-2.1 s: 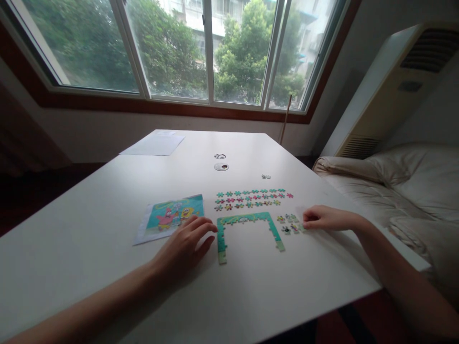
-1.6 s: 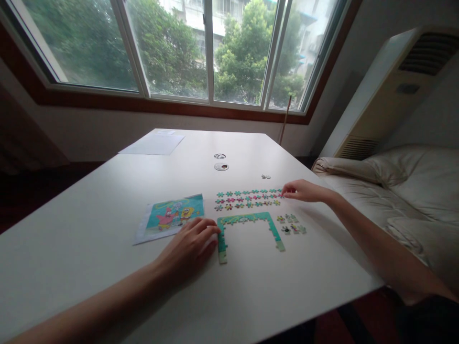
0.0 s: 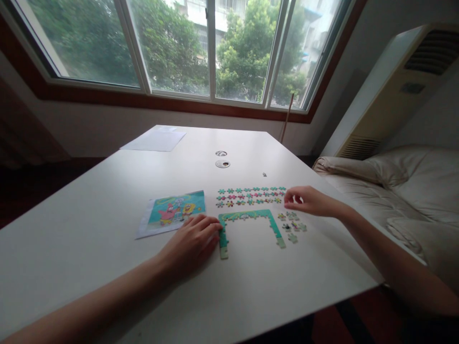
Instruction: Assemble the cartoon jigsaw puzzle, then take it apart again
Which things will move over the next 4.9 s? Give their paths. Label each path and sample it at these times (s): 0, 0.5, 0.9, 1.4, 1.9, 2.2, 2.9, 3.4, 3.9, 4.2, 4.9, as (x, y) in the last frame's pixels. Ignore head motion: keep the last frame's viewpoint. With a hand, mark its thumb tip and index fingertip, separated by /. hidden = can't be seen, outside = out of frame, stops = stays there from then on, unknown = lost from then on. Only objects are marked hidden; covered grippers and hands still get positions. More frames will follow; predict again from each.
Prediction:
green puzzle piece with dark tip: (265, 174) (265, 175) (272, 178) (305, 236) stops
light green edge puzzle piece: (303, 227) (303, 227) (303, 227) (303, 227) (303, 227) (303, 227) (303, 227) (303, 227) (303, 227) (303, 227) (265, 231)
left hand: (217, 236)/(223, 232) (216, 235)/(223, 232) (216, 235)/(223, 233) (217, 247)/(223, 248) (212, 257)/(221, 257) (198, 250)/(196, 227) (190, 258)/(187, 231) (191, 258)/(187, 232) (190, 258)/(188, 232) (191, 258)/(189, 232) (209, 273)/(225, 262)
right hand: (285, 206)/(287, 207) (265, 177)/(264, 175) (268, 180)/(272, 177) (309, 244)/(308, 238) (300, 207)/(306, 208) (295, 196)/(299, 197) (308, 214)/(310, 212) (316, 221)/(314, 220) (310, 234)/(304, 226) (309, 235)/(306, 228) (269, 235)/(272, 230)

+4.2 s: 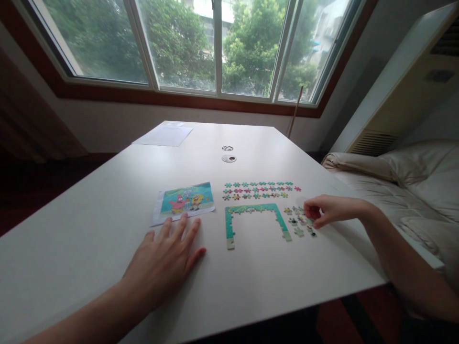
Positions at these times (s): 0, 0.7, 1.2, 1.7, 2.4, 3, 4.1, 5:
light green edge puzzle piece: (310, 222) (271, 223) (236, 242) stops
left hand: (200, 245)/(197, 221) (217, 259)/(232, 250) (217, 258)/(232, 249) (217, 257)/(231, 249) (218, 257)/(232, 249) (221, 261)/(232, 251) stops
right hand: (316, 229)/(313, 221) (275, 226)/(278, 222) (239, 244)/(237, 242) (240, 241)/(237, 244) (305, 201)/(303, 202) (306, 214)/(302, 209) (296, 220)/(295, 216) (301, 199)/(300, 198)

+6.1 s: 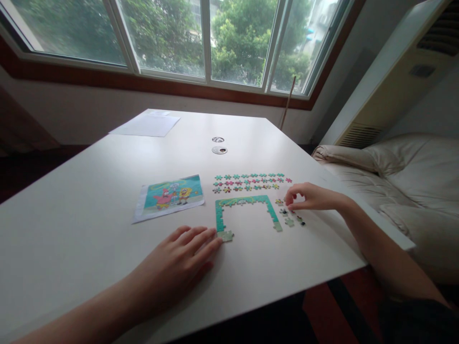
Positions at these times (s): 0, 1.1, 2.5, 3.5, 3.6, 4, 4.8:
purple and yellow puzzle piece: (292, 210) (243, 232) (234, 231) stops
yellow and green puzzle piece: (279, 203) (279, 203) (279, 203) (279, 202) (279, 202) (250, 226) (239, 231)
left hand: (210, 256)/(222, 245) (211, 260)/(228, 243) (222, 264)/(231, 244) (221, 262)/(234, 240) stops
right hand: (289, 209)/(289, 208) (242, 237)/(240, 228) (294, 184)/(289, 184) (280, 205)/(278, 202) (281, 203)/(280, 201) (253, 229)/(254, 224) (239, 234)/(241, 232)

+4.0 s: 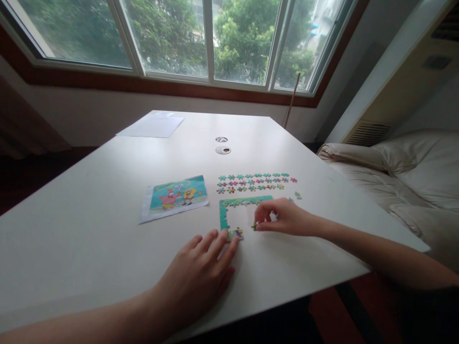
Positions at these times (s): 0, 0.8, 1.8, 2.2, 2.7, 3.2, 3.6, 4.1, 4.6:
yellow and green puzzle piece: (255, 226) (243, 231) stops
gray-green puzzle piece: (292, 201) (292, 201) (292, 201) (292, 201) (292, 201) (292, 201) (292, 201) (264, 222) (252, 228)
left hand: (227, 262)/(239, 241) (229, 262)/(240, 242) (227, 263)/(239, 241) (228, 264)/(243, 250) (240, 271)/(254, 256) stops
right hand: (258, 230)/(259, 224) (244, 234)/(245, 233) (309, 184)/(315, 185) (311, 183)/(312, 183) (302, 189)/(303, 189) (296, 209)/(291, 201) (296, 208)/(293, 200) (267, 226)/(267, 217) (255, 232)/(254, 224)

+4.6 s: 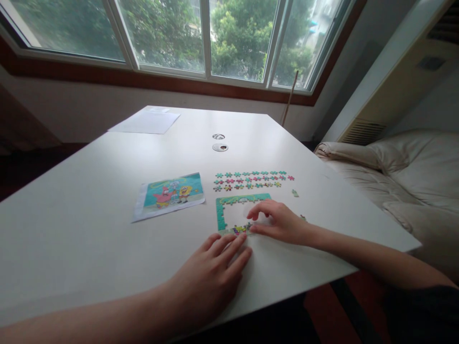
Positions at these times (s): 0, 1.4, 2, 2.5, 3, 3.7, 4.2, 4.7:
puzzle piece with black spot: (286, 210) (286, 210) (287, 208) (286, 208) (255, 226) stops
left hand: (235, 271)/(250, 253) (243, 272)/(252, 254) (252, 275)/(259, 252) stops
right hand: (252, 230)/(250, 222) (294, 207)/(292, 207) (291, 212)/(289, 207) (290, 211)/(292, 209) (260, 230)/(260, 226) (260, 231)/(258, 232) (281, 208)/(279, 209) (311, 208)/(310, 208)

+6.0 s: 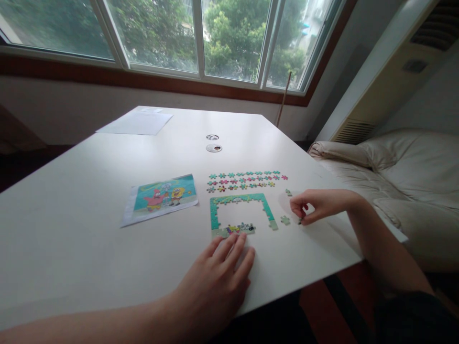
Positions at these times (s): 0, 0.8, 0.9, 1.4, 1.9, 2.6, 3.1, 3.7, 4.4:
pale green puzzle piece: (285, 221) (285, 221) (285, 221) (285, 221) (285, 221) (285, 221) (285, 222) (265, 225) (264, 227)
green puzzle piece with dark tip: (299, 221) (257, 226) stops
right hand: (304, 225)/(305, 219) (262, 225)/(256, 217) (262, 225)/(258, 221) (262, 228)/(260, 228) (262, 228)/(262, 229) (295, 221)/(289, 214) (291, 225)/(293, 222) (269, 227)/(264, 224) (268, 229)/(266, 229)

